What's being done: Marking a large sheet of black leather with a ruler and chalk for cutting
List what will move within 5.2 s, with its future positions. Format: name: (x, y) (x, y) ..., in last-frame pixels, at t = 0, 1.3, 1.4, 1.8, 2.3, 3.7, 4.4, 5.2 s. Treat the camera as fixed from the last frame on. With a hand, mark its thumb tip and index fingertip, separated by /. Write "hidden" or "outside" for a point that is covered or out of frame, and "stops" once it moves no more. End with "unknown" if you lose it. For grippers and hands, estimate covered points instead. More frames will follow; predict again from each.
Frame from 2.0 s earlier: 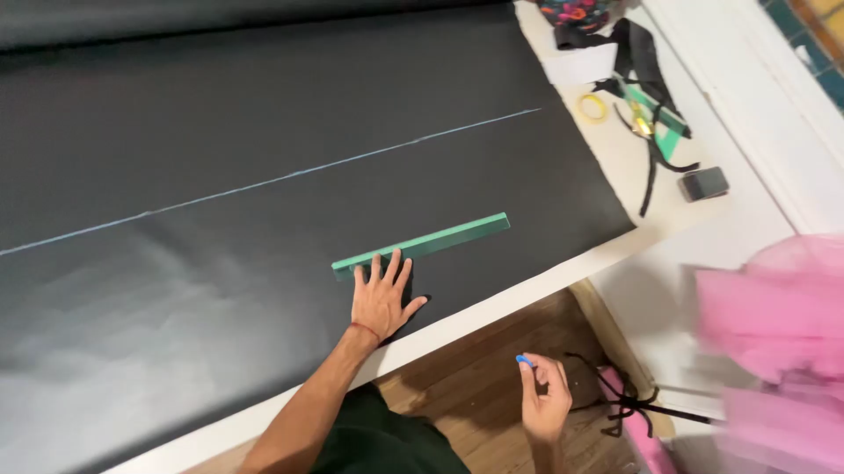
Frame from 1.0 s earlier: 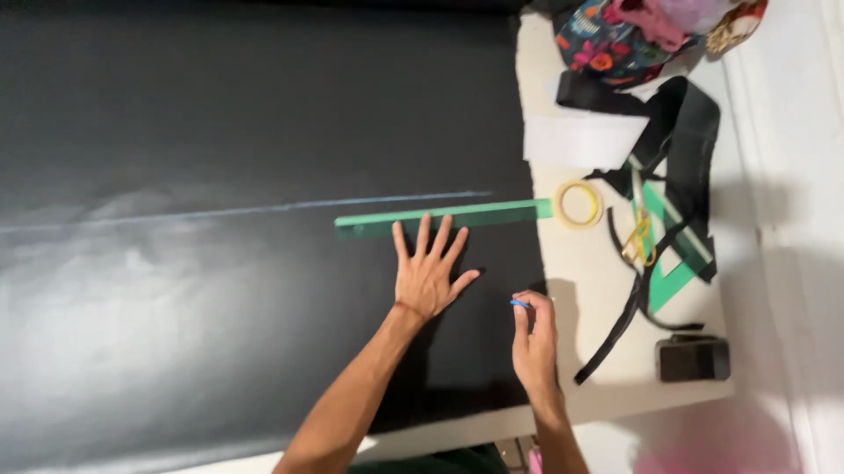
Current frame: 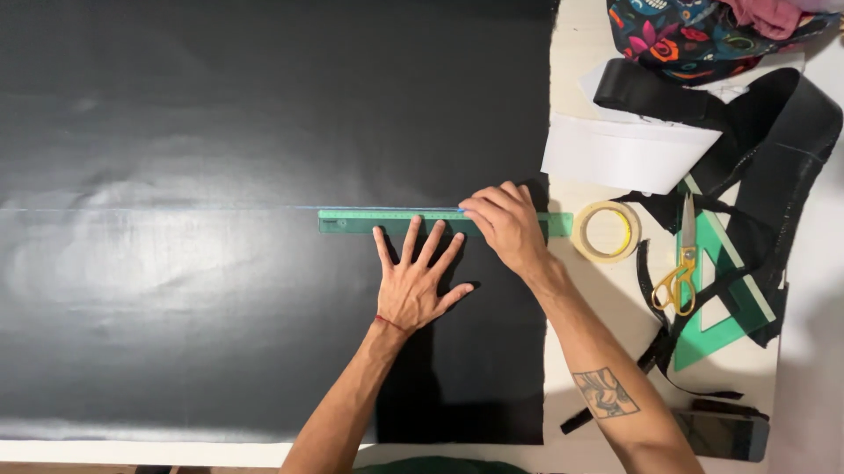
green transparent ruler: (446, 222) (429, 269) (412, 290) (341, 348) (316, 360) (484, 313) (486, 314) (514, 308)
blue tailor's chalk: (462, 209) (627, 247) (609, 272) (503, 338) (482, 354) (515, 342) (516, 341) (549, 335)
left hand: (474, 287)/(464, 237) (454, 327)/(448, 284) (437, 345)/(432, 304) (375, 396)/(356, 358) (351, 408)/(326, 372) (451, 368)/(446, 325) (452, 366)/(448, 326) (468, 365)/(468, 324)
right hand: (464, 212)/(461, 205) (625, 245)/(626, 238) (608, 272)/(608, 266) (505, 342)/(505, 324) (485, 358)/(479, 352) (512, 343)/(510, 337) (514, 342)/(512, 337) (544, 334)/(543, 329)

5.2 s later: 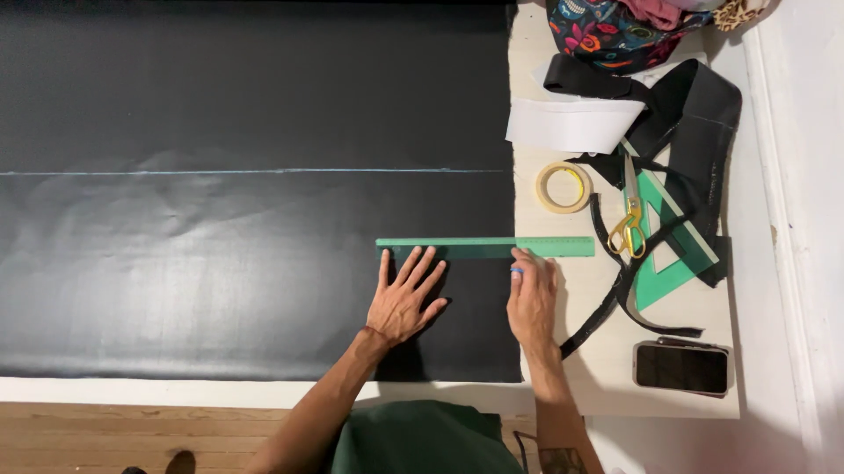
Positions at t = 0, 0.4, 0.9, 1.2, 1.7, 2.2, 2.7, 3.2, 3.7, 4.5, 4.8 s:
green transparent ruler: (485, 248) (499, 244) (501, 244) (501, 244) (501, 243) (502, 244) (500, 244) (501, 244) (502, 245) (457, 245) (450, 244)
left hand: (447, 301)/(446, 263) (447, 297)/(444, 260) (448, 297)/(444, 260) (448, 296)/(444, 260) (448, 296)/(444, 260) (448, 297)/(444, 260) (448, 297)/(444, 261) (448, 297)/(444, 261) (448, 296)/(444, 260) (405, 297)/(401, 262) (402, 298)/(395, 260)

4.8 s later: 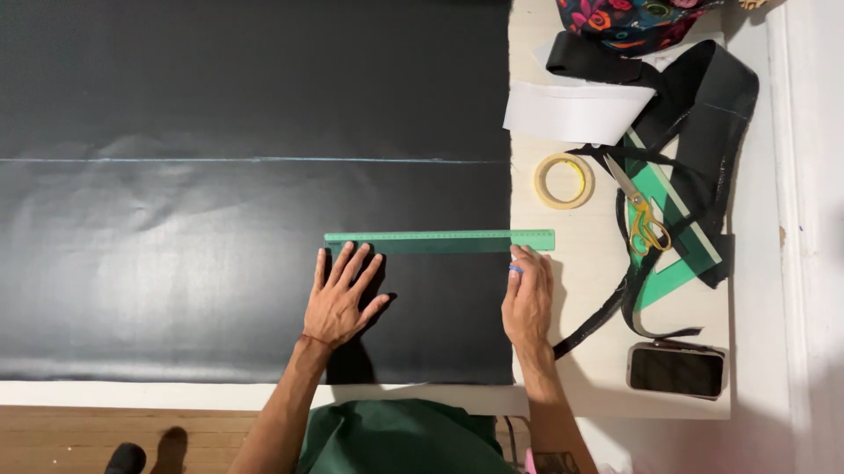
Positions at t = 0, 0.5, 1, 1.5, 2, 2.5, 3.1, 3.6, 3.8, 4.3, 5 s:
blue tailor's chalk: (516, 269) (519, 267) (520, 267) (520, 267) (521, 267) (522, 268) (472, 225) (445, 222) (445, 222) (445, 222) (455, 207)
left hand: (389, 297)/(383, 257) (399, 289)/(390, 250) (399, 288)/(391, 250) (399, 288)/(393, 252) (398, 288)/(392, 252) (398, 287)/(393, 252) (398, 286)/(393, 251) (396, 286)/(391, 250) (404, 293)/(390, 251) (416, 309)/(397, 254) (416, 309)/(404, 255)
right hand: (513, 269)/(511, 263) (516, 267)/(513, 262) (517, 267)/(515, 261) (517, 267)/(516, 261) (518, 268)/(516, 263) (518, 266)/(516, 261) (470, 226)/(473, 221) (445, 226)/(447, 217) (446, 226)/(448, 217) (444, 225)/(445, 216) (457, 209)/(461, 204)

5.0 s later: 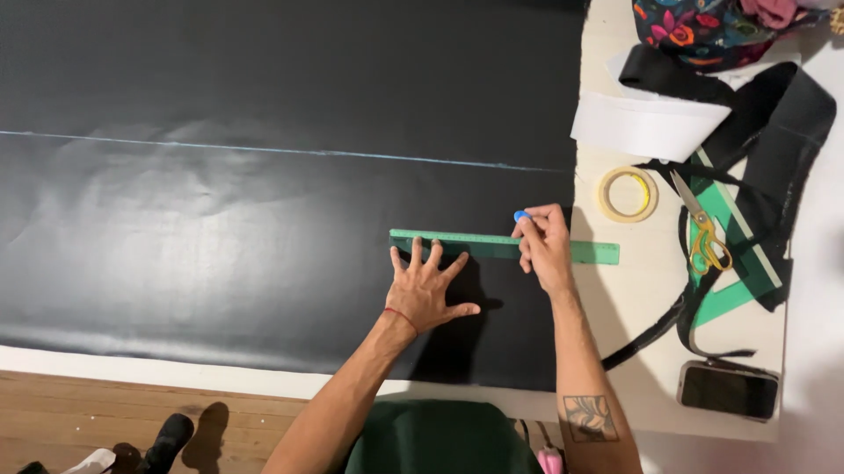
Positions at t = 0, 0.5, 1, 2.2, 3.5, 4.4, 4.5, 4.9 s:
green transparent ruler: (504, 246) (497, 245) (496, 245) (500, 243) (492, 244) (484, 242) (485, 241) (491, 244)
blue tailor's chalk: (522, 216) (623, 202) (600, 219) (491, 228) (400, 222) (404, 217) (403, 217) (424, 191)
left hand: (478, 315)/(465, 259) (473, 313)/(464, 258) (475, 311)/(466, 257) (473, 312)/(468, 257) (467, 327)/(462, 264) (460, 324)/(457, 262) stops
right hand: (525, 218)/(527, 213) (627, 205)/(637, 202) (604, 222)/(614, 217) (489, 232)/(489, 223) (401, 227)/(401, 218) (402, 222)/(403, 214) (402, 224)/(402, 215) (429, 192)/(431, 183)

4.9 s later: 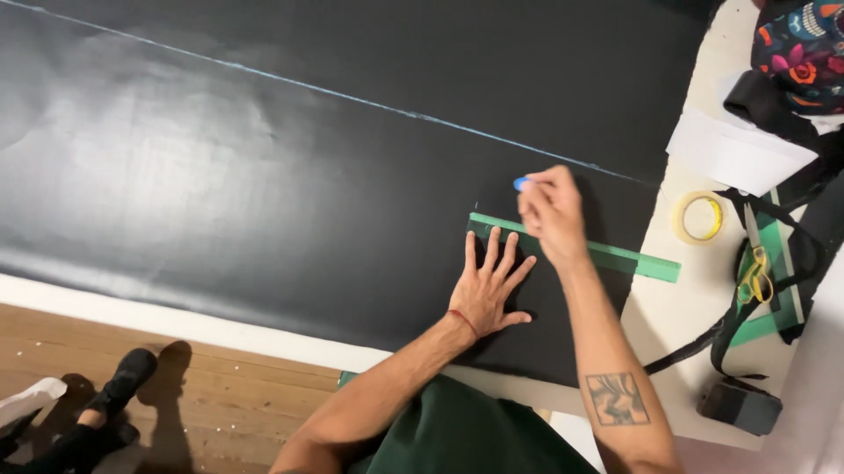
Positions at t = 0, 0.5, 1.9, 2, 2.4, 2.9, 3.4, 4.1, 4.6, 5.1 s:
green transparent ruler: (574, 248) (514, 254) (408, 213) (407, 213) (406, 212) (400, 208) (391, 203) (388, 204) (386, 204) (379, 206)
blue tailor's chalk: (521, 183) (553, 276) (469, 261) (470, 260) (469, 258) (428, 215) (388, 187) (391, 184) (379, 140) (293, 165)
left hand: (528, 321)/(532, 260) (466, 305)/(462, 256) (353, 258)/(351, 214) (353, 258)/(351, 214) (355, 258)/(352, 213) (358, 259)/(351, 208) (352, 251)/(347, 204) (351, 252)/(345, 205) (349, 253)/(344, 204) (345, 268)/(340, 207)
right hand: (528, 185)/(529, 176) (554, 277)/(556, 273) (466, 260)/(470, 256) (466, 260)/(470, 255) (466, 259)/(470, 255) (431, 218)/(435, 211) (392, 190)/(393, 187) (390, 183)/(395, 180) (381, 140)/(388, 132) (291, 169)/(295, 161)

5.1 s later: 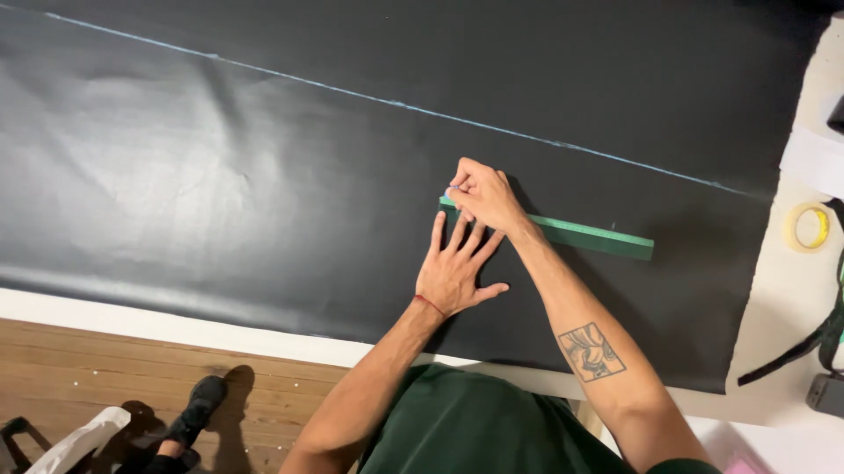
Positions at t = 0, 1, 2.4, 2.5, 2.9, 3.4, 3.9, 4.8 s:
green transparent ruler: (546, 229) (540, 228) (379, 213) (375, 209) (371, 199) (372, 192) (371, 191) (355, 187)
blue tailor's chalk: (450, 191) hidden (453, 259) (445, 257) (439, 251) (442, 248) (442, 245) (355, 165)
left hand: (511, 288)/(504, 230) (505, 286)/(501, 229) (333, 265)/(324, 213) (324, 260)/(319, 207) (322, 251)/(315, 201) (323, 250)/(318, 197) (323, 252)/(317, 195) (321, 247)/(313, 188)
right hand: (450, 195)/(451, 186) (443, 196)/(450, 187) (452, 260)/(454, 259) (445, 255)/(448, 255) (439, 250)/(443, 247) (441, 247)/(444, 245) (439, 246)/(442, 245) (354, 164)/(357, 158)

